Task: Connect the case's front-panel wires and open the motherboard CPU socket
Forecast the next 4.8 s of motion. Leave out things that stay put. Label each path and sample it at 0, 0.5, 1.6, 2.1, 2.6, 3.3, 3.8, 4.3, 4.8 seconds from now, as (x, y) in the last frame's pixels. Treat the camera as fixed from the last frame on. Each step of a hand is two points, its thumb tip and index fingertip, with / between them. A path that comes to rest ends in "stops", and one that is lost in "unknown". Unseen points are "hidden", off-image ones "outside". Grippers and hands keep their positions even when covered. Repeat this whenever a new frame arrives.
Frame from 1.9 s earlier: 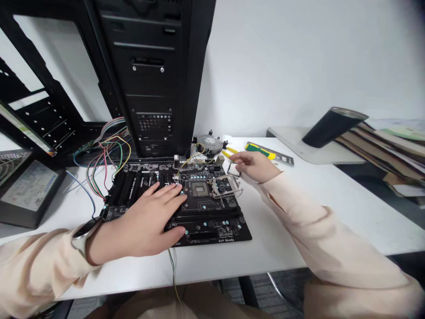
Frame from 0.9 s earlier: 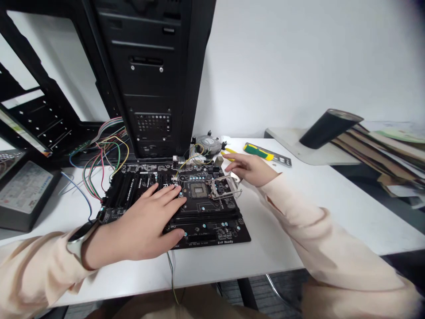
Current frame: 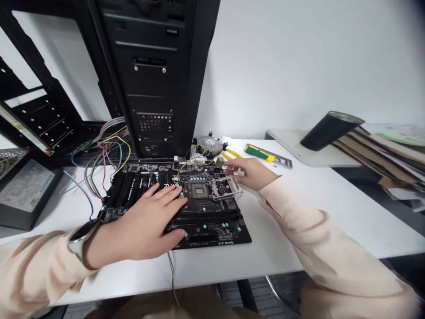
multicolored cooler fan cable with white plug: (195, 159) (195, 159) (190, 161) (187, 161) (188, 153) (207, 136) (260, 126) (247, 138) (233, 152)
left hand: (181, 230)/(186, 201) (182, 215)/(183, 199) (182, 207)/(173, 178) stops
right hand: (232, 175)/(222, 166) (234, 168)/(229, 159) (175, 177)/(175, 181) (175, 177)/(177, 178) (176, 173)/(176, 170) (185, 155)/(187, 158) (270, 134)/(265, 134) (262, 144)/(260, 145) (237, 157)/(250, 135)

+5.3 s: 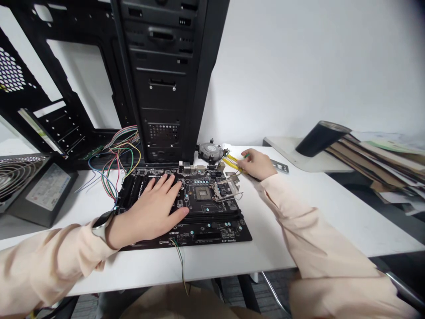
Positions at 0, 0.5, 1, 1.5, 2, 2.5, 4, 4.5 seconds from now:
multicolored cooler fan cable with white plug: (233, 158) (238, 147) (231, 149) (235, 154) stops
right hand: (237, 162)/(239, 156) (250, 148)/(247, 147) (239, 152)/(234, 152) (247, 152)/(246, 146) (249, 158)/(241, 160) (244, 169)/(241, 174) (235, 166)/(227, 167) (237, 170)/(232, 174)

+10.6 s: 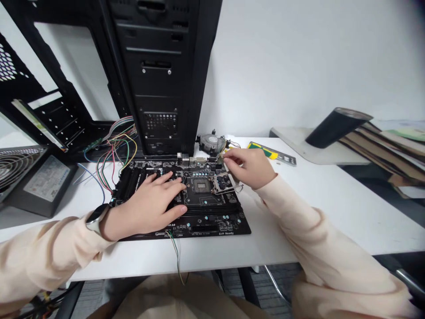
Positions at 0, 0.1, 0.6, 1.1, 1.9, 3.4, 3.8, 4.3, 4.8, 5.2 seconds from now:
silver CPU socket load plate: (224, 182) (224, 182) (224, 182) (224, 182) (223, 179) (203, 184) stops
thin metal CPU socket lever: (230, 190) (230, 190) (230, 190) (230, 190) (229, 186) (222, 191) (221, 191) (230, 191) stops
left hand: (184, 205)/(185, 187) (182, 204)/(183, 181) (183, 205)/(185, 188) (184, 204)/(185, 188) (182, 204)/(185, 184) (183, 207)/(188, 193) stops
right hand: (226, 159)/(222, 161) (226, 159)/(223, 161) (223, 163)/(222, 165) (222, 163)/(221, 166) (223, 157)/(227, 172) (214, 178)/(242, 179) (212, 178)/(232, 183) (210, 175)/(200, 166) (203, 177)/(197, 167) (213, 167)/(203, 171)

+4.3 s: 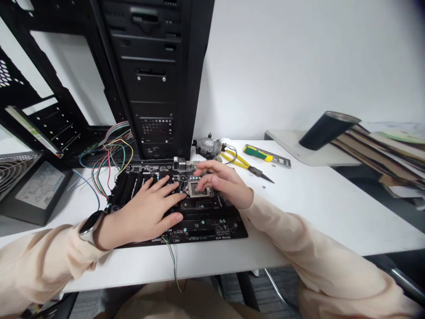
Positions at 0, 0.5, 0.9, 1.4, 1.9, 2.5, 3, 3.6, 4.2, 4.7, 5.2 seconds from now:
silver CPU socket load plate: (199, 189) (195, 189) (197, 188) (199, 186) (213, 183) (214, 183) (217, 185) (220, 186) stops
left hand: (179, 213)/(185, 197) (181, 213)/(185, 199) (180, 216)/(186, 198) (182, 221)/(190, 191) (178, 214)/(183, 184) unknown
right hand: (205, 179)/(196, 170) (198, 181)/(193, 171) (208, 171)/(199, 175) (209, 181)/(198, 184) (213, 171)/(203, 166) (215, 175)/(207, 166) (218, 173)/(221, 181) (215, 173)/(230, 179) (219, 169)/(218, 172) (211, 174)/(209, 158) (209, 174)/(208, 159)

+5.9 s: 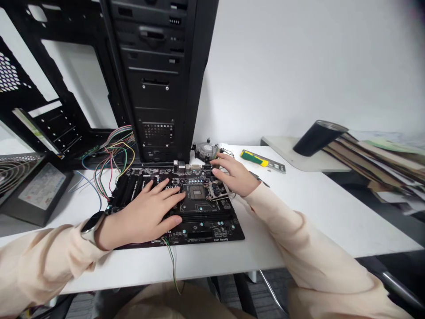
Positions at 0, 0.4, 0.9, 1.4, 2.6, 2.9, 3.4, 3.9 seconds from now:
right hand: (211, 169)/(208, 163) (210, 175)/(207, 166) (207, 179)/(206, 170) (207, 181)/(206, 171) (213, 168)/(210, 167) (212, 170)/(210, 167) (214, 169)/(211, 166) (230, 169)/(226, 161)

